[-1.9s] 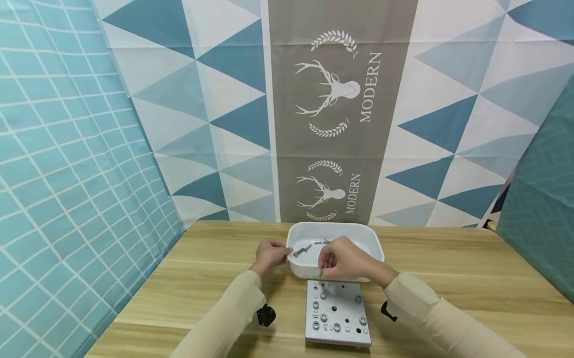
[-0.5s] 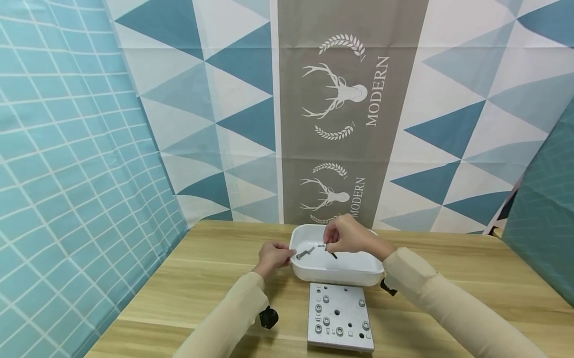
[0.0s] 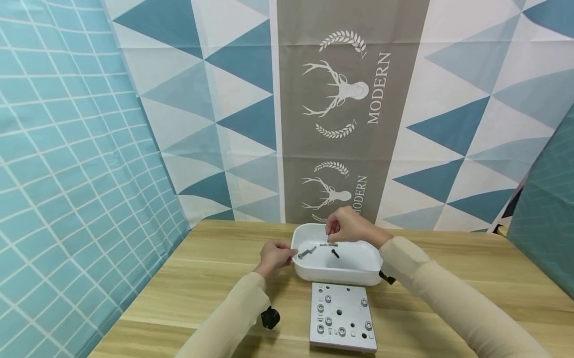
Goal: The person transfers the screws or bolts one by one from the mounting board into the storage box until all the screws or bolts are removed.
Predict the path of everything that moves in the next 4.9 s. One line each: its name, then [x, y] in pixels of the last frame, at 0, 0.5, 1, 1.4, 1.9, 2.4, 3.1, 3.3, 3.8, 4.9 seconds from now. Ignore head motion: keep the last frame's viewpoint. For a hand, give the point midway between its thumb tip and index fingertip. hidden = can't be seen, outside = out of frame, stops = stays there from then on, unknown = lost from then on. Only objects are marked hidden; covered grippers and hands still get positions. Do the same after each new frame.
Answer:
small silver bolt: [328, 240] [327, 237] [331, 255] stops
right hand: [326, 238] [326, 234] [327, 236] [329, 244] [327, 271] [334, 301] [340, 337] stops

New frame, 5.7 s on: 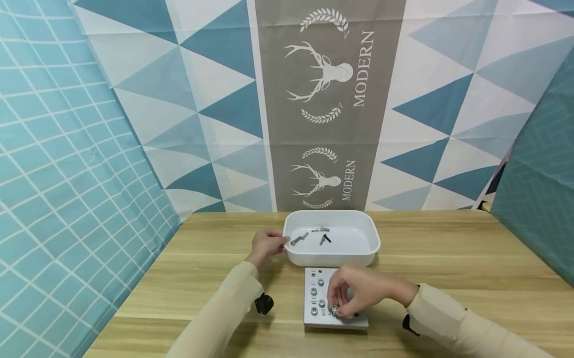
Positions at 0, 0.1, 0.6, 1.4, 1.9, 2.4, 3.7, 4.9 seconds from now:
silver socket-head bolt: [335, 310] [335, 309] [336, 301] [338, 284] [339, 277] [337, 264] [340, 243] [336, 230]
right hand: [332, 315] [332, 314] [333, 306] [336, 286] [338, 279] [334, 264] [338, 243] [334, 229]

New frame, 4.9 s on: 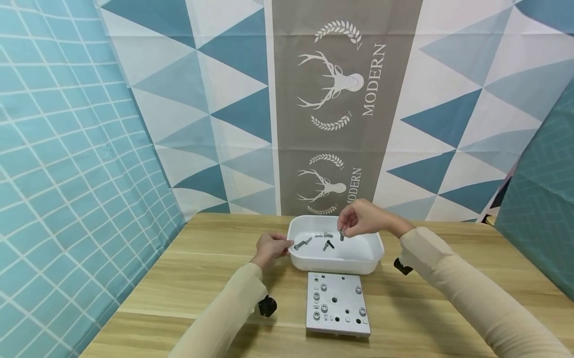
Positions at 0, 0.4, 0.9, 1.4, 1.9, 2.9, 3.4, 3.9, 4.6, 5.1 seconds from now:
silver socket-head bolt: [342, 235] [337, 234] [333, 228] [332, 225] [333, 229] [335, 238] stops
right hand: [340, 234] [335, 232] [331, 226] [329, 224] [330, 226] [334, 239] [332, 248] [324, 256] [320, 274] [317, 284]

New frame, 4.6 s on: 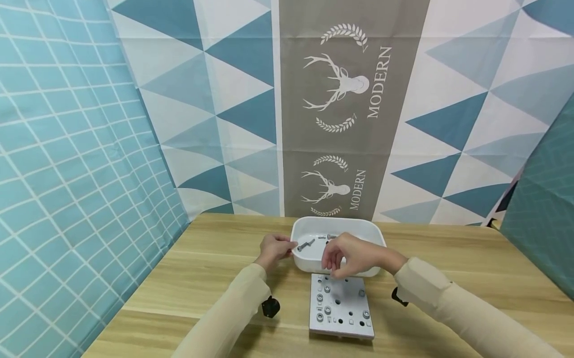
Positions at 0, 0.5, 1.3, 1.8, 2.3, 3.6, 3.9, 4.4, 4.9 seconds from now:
silver socket-head bolt: [319, 297] [319, 297] [319, 297] [320, 298] [320, 297] [320, 296] [319, 295] [322, 290] [325, 279]
right hand: [324, 275] [321, 285] [318, 300] [316, 302] [315, 303] [316, 299] [316, 297] [318, 292] [322, 280]

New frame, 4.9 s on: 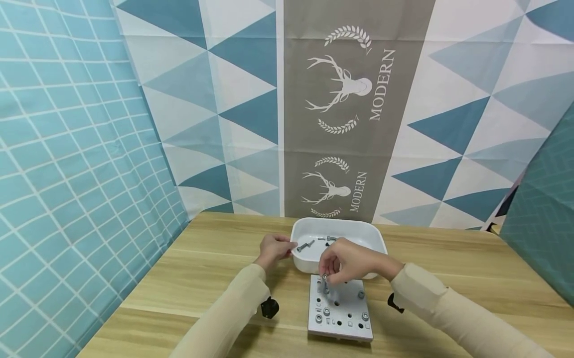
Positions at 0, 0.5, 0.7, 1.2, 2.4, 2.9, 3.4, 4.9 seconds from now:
silver socket-head bolt: [325, 280] [324, 266] [325, 261] [328, 249] [327, 237] [327, 235] [326, 244] [326, 244]
right hand: [322, 281] [322, 266] [324, 261] [327, 247] [325, 236] [325, 232] [328, 231] [325, 267]

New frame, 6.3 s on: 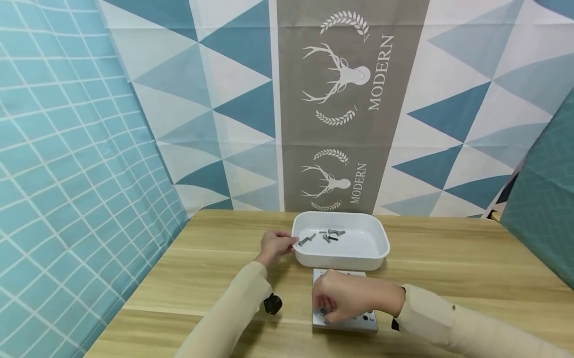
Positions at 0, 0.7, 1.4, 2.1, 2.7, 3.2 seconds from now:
silver socket-head bolt: [323, 311] [324, 311] [323, 308] [329, 286] [334, 267] [337, 248]
right hand: [318, 320] [319, 316] [321, 311] [328, 288] [333, 269] [335, 249]

